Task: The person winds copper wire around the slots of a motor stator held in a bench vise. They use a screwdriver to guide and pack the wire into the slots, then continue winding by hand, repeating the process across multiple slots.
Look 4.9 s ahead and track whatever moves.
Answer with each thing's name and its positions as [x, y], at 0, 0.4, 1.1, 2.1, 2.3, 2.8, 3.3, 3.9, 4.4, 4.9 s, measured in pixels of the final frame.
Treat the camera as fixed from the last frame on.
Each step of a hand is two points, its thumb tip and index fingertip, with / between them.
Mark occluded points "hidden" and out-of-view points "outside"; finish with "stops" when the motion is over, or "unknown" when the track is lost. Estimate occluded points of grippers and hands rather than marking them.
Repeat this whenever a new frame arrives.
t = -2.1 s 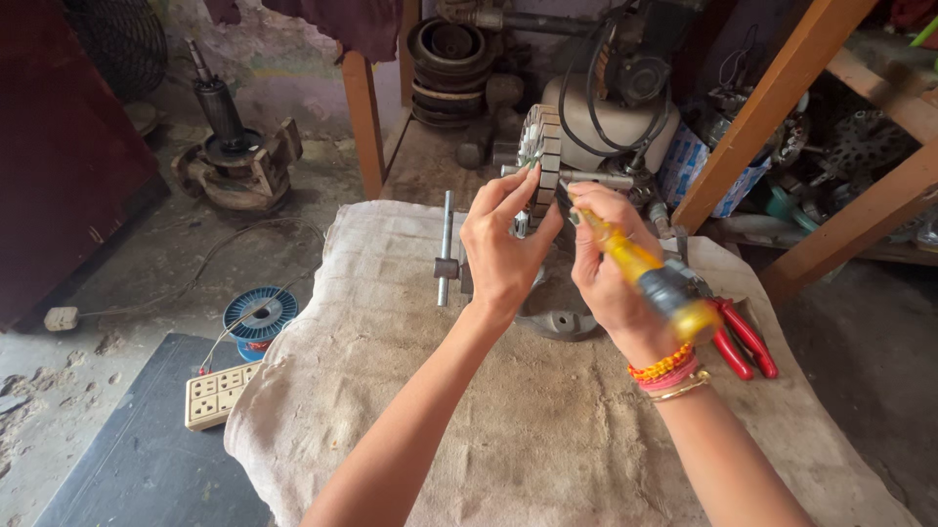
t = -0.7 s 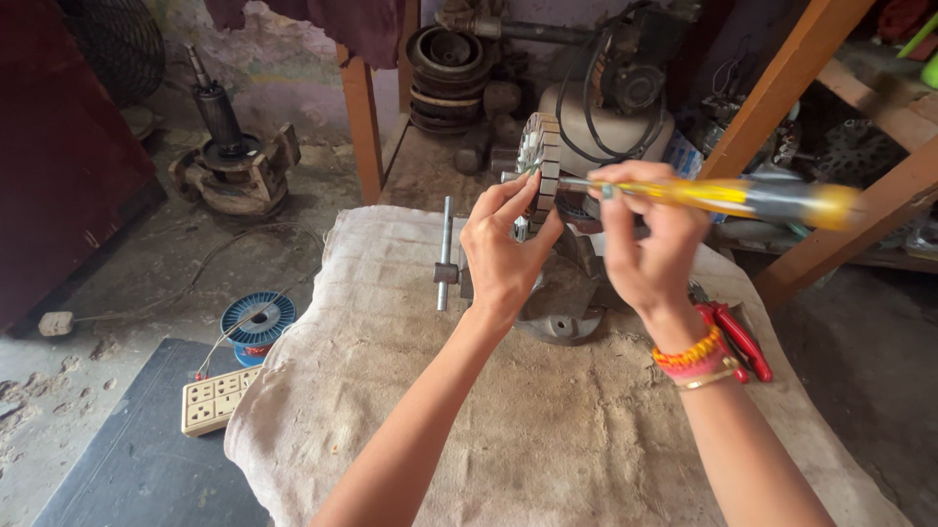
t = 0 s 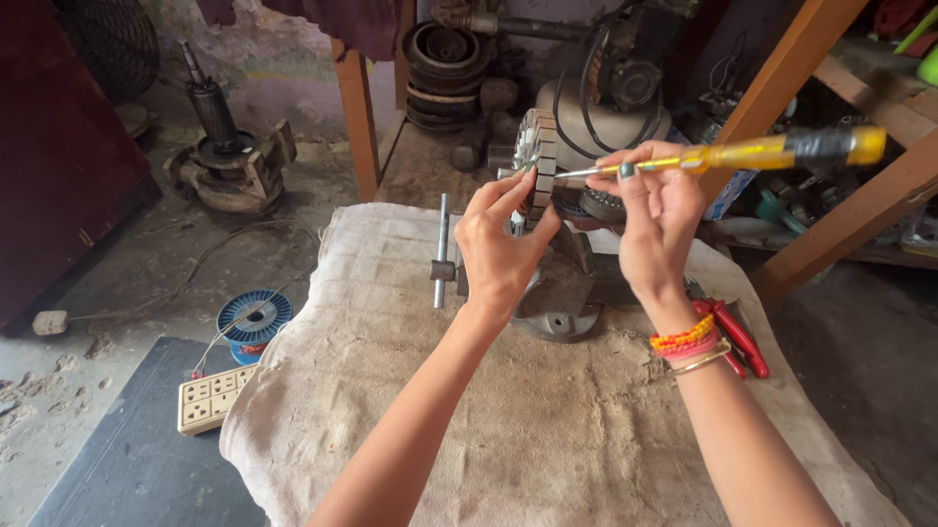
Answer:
yellow-handled screwdriver: [730, 157] [710, 99] [710, 250] hidden hidden hidden hidden hidden hidden hidden
left hand: [553, 207]/[530, 163] [552, 206]/[527, 165] [555, 206]/[527, 168] [525, 183]/[528, 163] [523, 186]/[529, 161] [523, 183]/[528, 163] [529, 180]/[516, 160] [524, 168]/[519, 170] [529, 173]/[522, 178] [531, 178]/[520, 174]
right hand: [626, 163]/[623, 157] [629, 133]/[626, 128] [710, 276]/[718, 268] [563, 188]/[553, 173] [563, 189]/[550, 178] [563, 188]/[550, 177] [564, 181]/[569, 167] [563, 167]/[558, 187] [566, 175]/[554, 176] [557, 177]/[550, 177]

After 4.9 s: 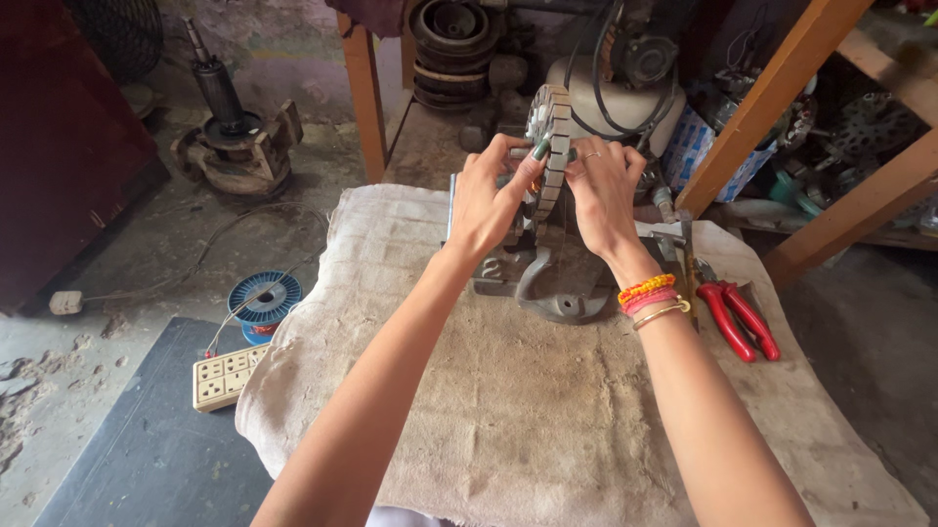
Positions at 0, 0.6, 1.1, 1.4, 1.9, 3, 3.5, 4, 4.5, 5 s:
thin copper wire: hidden hidden hidden hidden [578, 212] [524, 165] [521, 162] [578, 138] [583, 139] [584, 203]
left hand: [542, 158]/[530, 155] [538, 159]/[525, 153] [535, 158]/[520, 152] [533, 160]/[519, 150] [505, 214]/[514, 162] [479, 157]/[497, 160] [503, 154]/[506, 128] [518, 136]/[523, 117] [518, 158]/[528, 132] [495, 186]/[496, 142]
right hand: [568, 157]/[561, 158] [566, 158]/[556, 155] [566, 159]/[557, 153] [621, 147]/[605, 126] [582, 223]/[569, 199] [612, 154]/[589, 120] [551, 185]/[538, 144] [625, 137]/[647, 109] [640, 142]/[641, 126] [628, 243]/[627, 211]

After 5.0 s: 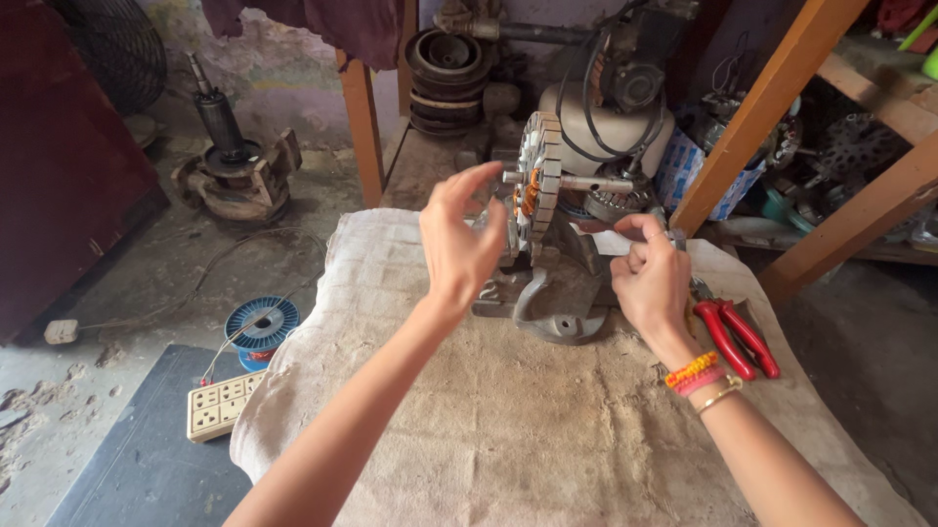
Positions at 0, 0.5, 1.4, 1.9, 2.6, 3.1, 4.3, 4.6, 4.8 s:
thin copper wire: [579, 224] [592, 247] [519, 184] [533, 175] [562, 148] [576, 211] [532, 191] [527, 184] [532, 177]
left hand: [490, 209]/[491, 166] [557, 274]/[577, 248] [455, 171]/[468, 188] [530, 173]/[522, 188] [521, 159]/[521, 156] [488, 186]/[492, 162] [505, 185]/[521, 185] [491, 189]/[497, 181] [498, 167]/[506, 156]
right hand: [624, 262]/[622, 231] [600, 295]/[600, 241] [594, 194]/[577, 141] [548, 178]/[568, 133] [596, 142]/[616, 128] [614, 227]/[607, 211] [607, 207]/[589, 143] [610, 193]/[611, 149] [577, 168]/[592, 125]

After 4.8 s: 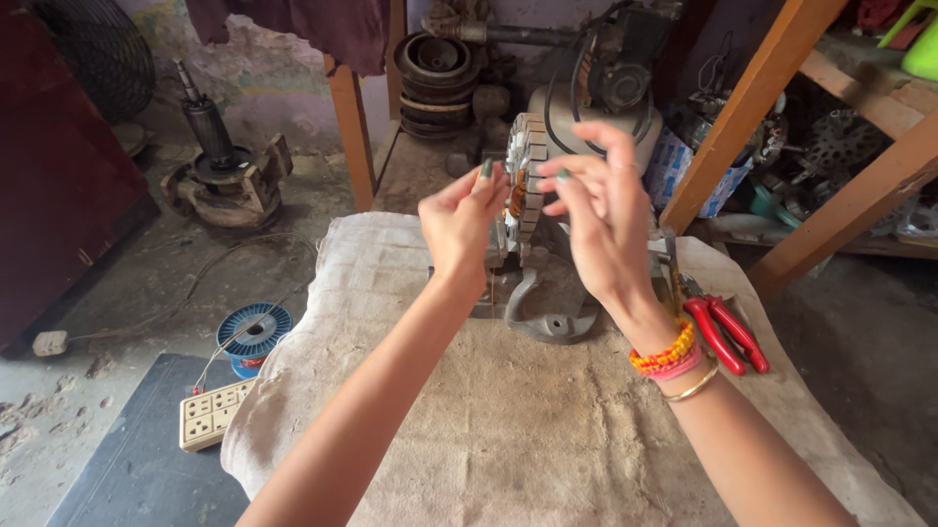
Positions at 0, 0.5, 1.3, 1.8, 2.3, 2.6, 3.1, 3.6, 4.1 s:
thin copper wire: [520, 179] [544, 152] [560, 219] [570, 223] [530, 194] [517, 192] stops
left hand: [487, 168]/[494, 158] [508, 162]/[508, 143] [472, 184]/[478, 154] [554, 236]/[557, 220] [504, 186]/[518, 181] [478, 190]/[489, 188] [467, 201]/[471, 202] [455, 197]/[463, 195] [521, 168]/[518, 166]
right hand: [564, 168]/[577, 126] [567, 146]/[580, 121] [578, 234]/[577, 216] [587, 228]/[597, 190] [582, 200]/[558, 156] [569, 187]/[556, 148] [567, 184]/[556, 147] [594, 167]/[581, 146] [516, 206]/[529, 168]

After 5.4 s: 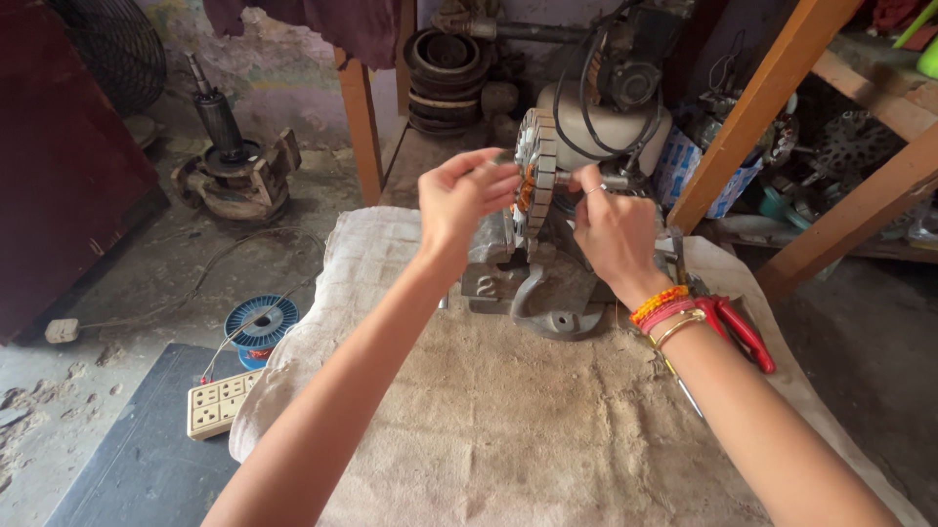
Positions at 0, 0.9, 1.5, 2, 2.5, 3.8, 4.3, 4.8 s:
thin copper wire: [557, 180] [560, 205] [525, 188] [522, 181] [564, 150] [574, 229] [538, 200] [527, 185]
left hand: [490, 161]/[500, 146] [541, 219]/[552, 204] [485, 188]/[497, 184] [513, 172]/[515, 168] [526, 162]/[522, 144] [555, 238]/[564, 218] [523, 188]/[540, 191] [486, 173]/[502, 168]
right hand: [586, 199]/[578, 186] [605, 189]/[582, 153] [588, 182]/[581, 142] [529, 196]/[550, 164] [605, 148]/[643, 121] [574, 259]/[591, 212] [576, 209]/[565, 156] [557, 192]/[570, 146]

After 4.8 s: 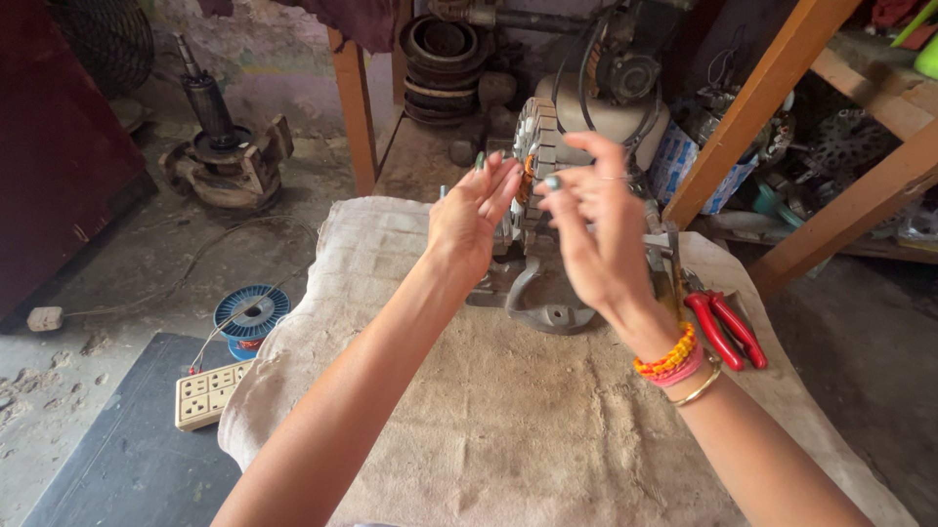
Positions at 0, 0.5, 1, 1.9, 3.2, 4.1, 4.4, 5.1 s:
thin copper wire: [525, 177] [562, 141] [561, 145] [570, 216] [527, 243] [547, 242] [555, 255] [547, 252]
left hand: [483, 164]/[499, 160] [527, 155]/[525, 137] [520, 147]/[521, 136] [482, 207]/[487, 188] [509, 254]/[519, 238] [527, 258]/[535, 241] [545, 278]/[552, 253] [509, 274]/[524, 257]
right hand: [555, 184]/[569, 137] [602, 130]/[634, 115] [595, 142]/[610, 143] [596, 219]/[594, 214] [558, 254]/[528, 193] [557, 239]/[584, 194] [556, 248]/[585, 214] [571, 242]/[600, 216]

